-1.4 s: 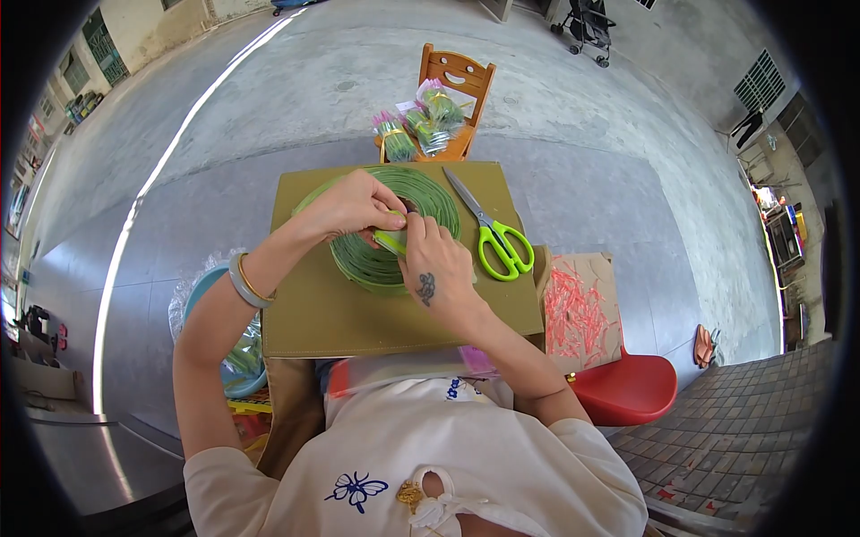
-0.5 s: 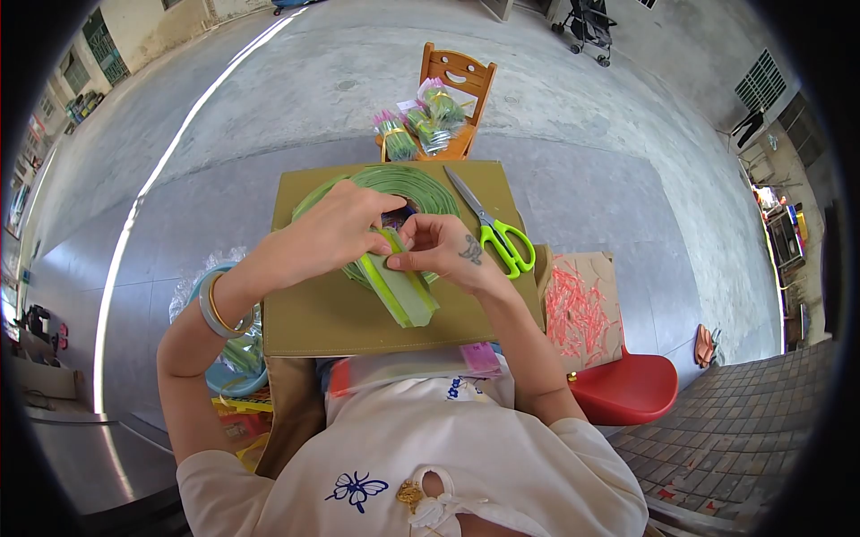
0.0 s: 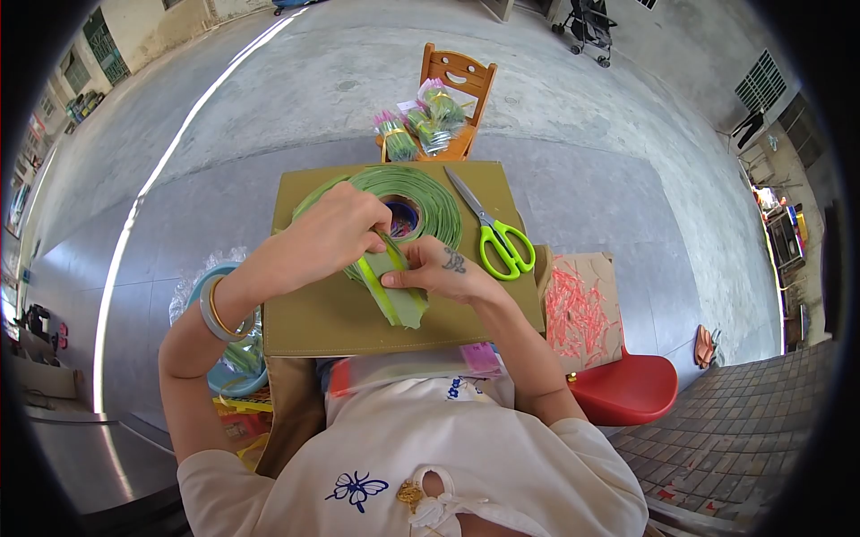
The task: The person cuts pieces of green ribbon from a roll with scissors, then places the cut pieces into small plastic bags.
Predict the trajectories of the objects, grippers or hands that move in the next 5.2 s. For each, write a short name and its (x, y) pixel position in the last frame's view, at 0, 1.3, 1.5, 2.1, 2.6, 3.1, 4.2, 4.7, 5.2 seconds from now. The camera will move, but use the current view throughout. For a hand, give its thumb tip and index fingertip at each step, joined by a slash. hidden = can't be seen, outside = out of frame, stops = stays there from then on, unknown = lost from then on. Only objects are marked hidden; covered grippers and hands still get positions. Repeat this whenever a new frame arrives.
folded green ribbon piece: (391, 281) (437, 219) (442, 216) (451, 191) (453, 198) (426, 191) (476, 194) (489, 196) (424, 235)
left hand: (379, 250)/(373, 238) (401, 267)/(417, 258) (405, 252)/(412, 249) (397, 238)/(399, 230) (411, 238)/(410, 230) (399, 238)/(392, 203) (435, 382)/(443, 366) (418, 375)/(418, 369) (390, 208)/(401, 204)
right hand: (383, 280)/(390, 286) (447, 197)/(406, 197) (457, 192)/(413, 189) (444, 188)/(415, 187) (435, 203)/(418, 191) (424, 212)/(411, 220) (478, 207)/(464, 224) (490, 204)/(473, 219) (437, 237)/(426, 250)

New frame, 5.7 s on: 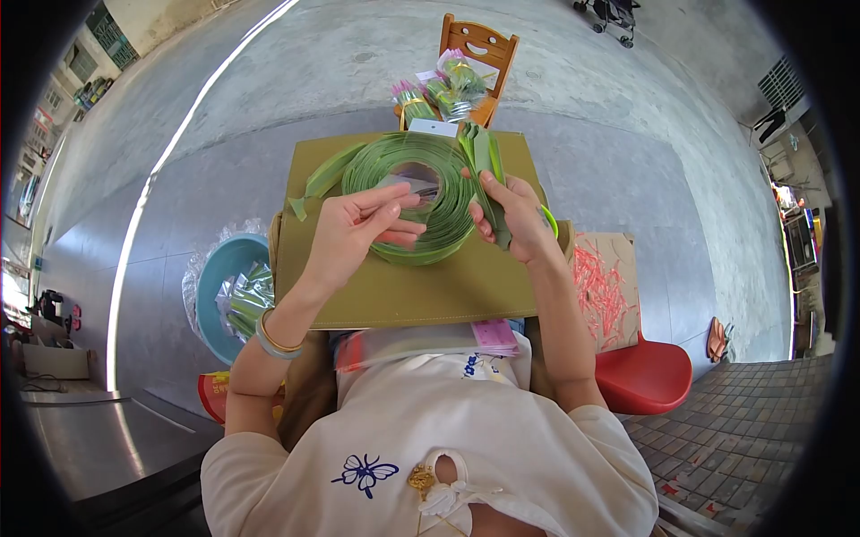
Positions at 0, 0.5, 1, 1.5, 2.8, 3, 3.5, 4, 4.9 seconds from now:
folded green ribbon piece: (486, 177) (428, 227) (434, 221) (426, 216) (406, 203) (393, 192) (391, 187) (405, 190) (407, 201)
small clear plastic bag: (421, 181) (399, 168) (397, 171) (402, 171) (396, 188) (390, 189) (389, 187) (406, 194) (411, 210)
left hand: (393, 209)/(407, 178) (386, 198)/(384, 153) (404, 225)/(432, 206) (394, 218)/(413, 202) (420, 251)/(423, 208) (424, 262)/(421, 211) (405, 259)/(382, 214) (409, 262)/(383, 216) (366, 252)/(340, 209)
right hand: (480, 177)/(464, 191) (424, 225)/(413, 245) (426, 216)/(418, 241) (422, 233)/(416, 249) (435, 257)/(430, 230) (412, 261)/(417, 222) (421, 268)/(424, 260) (510, 245)/(519, 238) (589, 255)/(592, 257)

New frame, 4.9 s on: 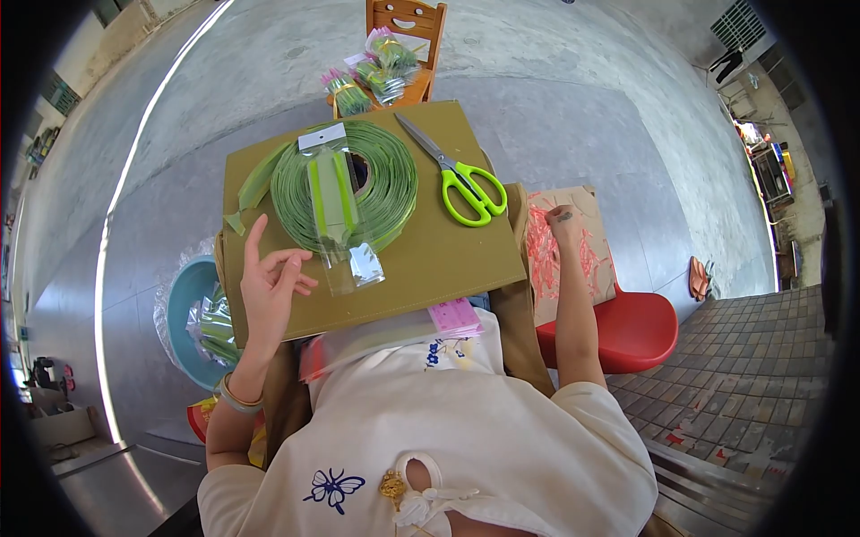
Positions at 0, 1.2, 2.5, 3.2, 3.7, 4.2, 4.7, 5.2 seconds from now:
roll of green ribbon: (348, 180) (348, 180) (348, 180) (348, 180) (348, 180) (332, 187) stops
folded green ribbon piece: (332, 196) (339, 216) (334, 227) (253, 212) hidden hidden hidden hidden
small clear plastic bag: (337, 205) (336, 207) (330, 214) (243, 203) hidden hidden hidden hidden
left hand: (299, 258)/(267, 219) (346, 275)/(336, 274) (341, 281)/(337, 290) (258, 260)/(268, 266) (184, 281)/(162, 282) (242, 123)/(250, 118) (190, 258)/(181, 230) (218, 260)/(212, 259)
right hand: (548, 214)/(552, 216) (381, 261)/(383, 254) (374, 250)/(380, 243) (370, 230)/(381, 231) (496, 170)/(500, 162) (471, 197)/(474, 184) (475, 194)/(478, 182) (467, 196)/(476, 180)

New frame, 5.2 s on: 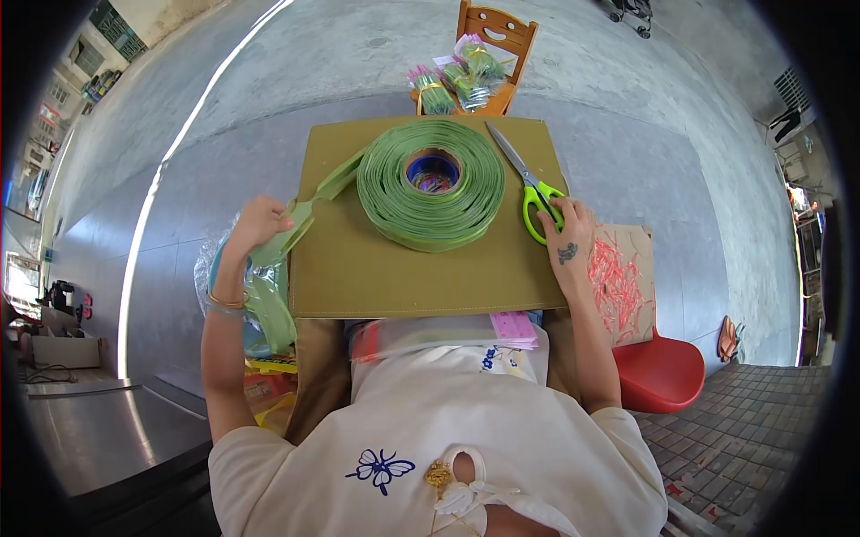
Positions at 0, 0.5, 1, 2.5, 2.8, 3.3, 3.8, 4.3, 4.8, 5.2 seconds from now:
green-handled scissors: (533, 187) (532, 184) (571, 172) (456, 258) (453, 257) (455, 258) (539, 180) (544, 198) stops
folded green ribbon piece: hidden hidden hidden (367, 209) (376, 219) (376, 222) (266, 262) (320, 146) (470, 203) (434, 207)
left hand: (287, 227)/(280, 224) (232, 278)/(220, 263) (318, 172)/(309, 173) (380, 173)/(381, 179) (391, 186)/(391, 194) (390, 186)/(390, 196) (276, 245)/(275, 245) (315, 82)/(328, 90) (501, 190)/(499, 189) (494, 164)/(502, 158)
right hand: (547, 216)/(558, 202) (539, 213)/(556, 199) (570, 196)/(562, 195) (476, 280)/(453, 297) (473, 283)/(450, 292) (467, 285)/(471, 305) (532, 214)/(545, 220) (551, 181)/(540, 175) (621, 123)/(608, 127) (447, 189)/(431, 176)

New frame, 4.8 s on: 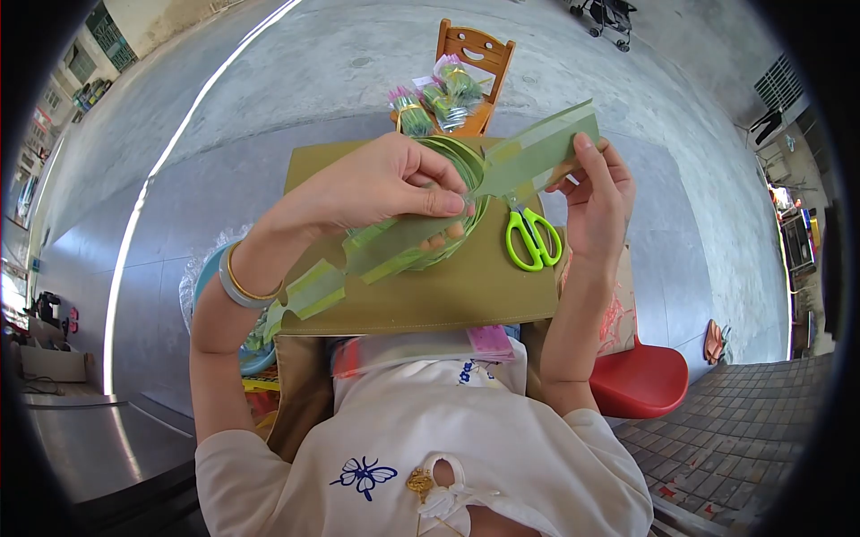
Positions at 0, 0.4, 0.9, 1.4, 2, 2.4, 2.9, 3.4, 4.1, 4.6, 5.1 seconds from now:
folded green ribbon piece: (437, 222) (404, 227) (416, 195) (457, 209) (366, 193) (496, 207) (467, 189) (436, 198) (500, 206) (415, 237) (416, 243)
left hand: (464, 209)/(464, 208) (456, 184)/(464, 178) (431, 132)/(451, 129) (347, 250)/(343, 252) (388, 129)/(390, 135) (356, 262)/(373, 268) (369, 221)/(365, 198) (467, 106)/(461, 112) (376, 269)/(386, 256) (422, 172)/(425, 154) (398, 183)/(399, 180)
right hand: (582, 138)/(570, 143) (417, 208)/(402, 197) (446, 158)/(415, 141) (620, 143)/(603, 129) (377, 153)/(340, 148) (611, 136)/(599, 128) (550, 132)/(520, 125) (456, 142)/(415, 138) (575, 152)/(566, 143) (468, 174)/(397, 179) (389, 246)/(376, 242)

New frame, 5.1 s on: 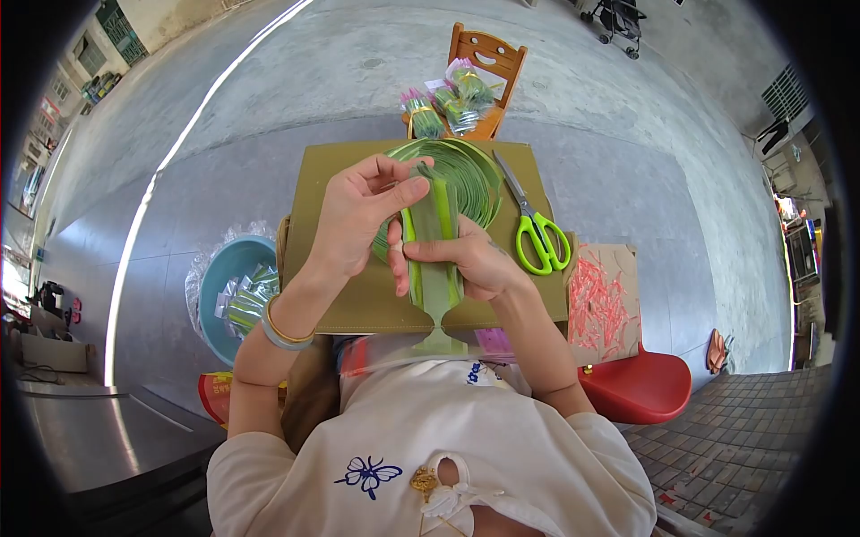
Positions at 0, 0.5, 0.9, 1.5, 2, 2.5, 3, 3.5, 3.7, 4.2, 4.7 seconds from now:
folded green ribbon piece: (433, 242) (430, 223) (411, 233) (439, 229) (462, 216) (463, 204) (489, 182) (455, 181) (423, 220) (517, 176) (602, 181)
left hand: (417, 182)/(417, 180) (396, 173)/(404, 170) (416, 214)/(416, 200) (402, 191)/(416, 166) (426, 271)/(453, 267) (435, 239)/(440, 238) (448, 228)/(443, 211) (423, 219)/(420, 183) (402, 197)/(400, 151) (434, 364)/(429, 355) (417, 222)/(415, 232)
right hand: (407, 243)/(393, 240) (427, 245)/(422, 233) (425, 246)/(434, 215) (441, 231)/(421, 237) (471, 201)/(435, 208) (480, 189)/(443, 185) (486, 185)/(468, 177) (456, 204)/(443, 199) (440, 238)/(437, 238) (520, 184)/(503, 203) (586, 201)/(537, 173)

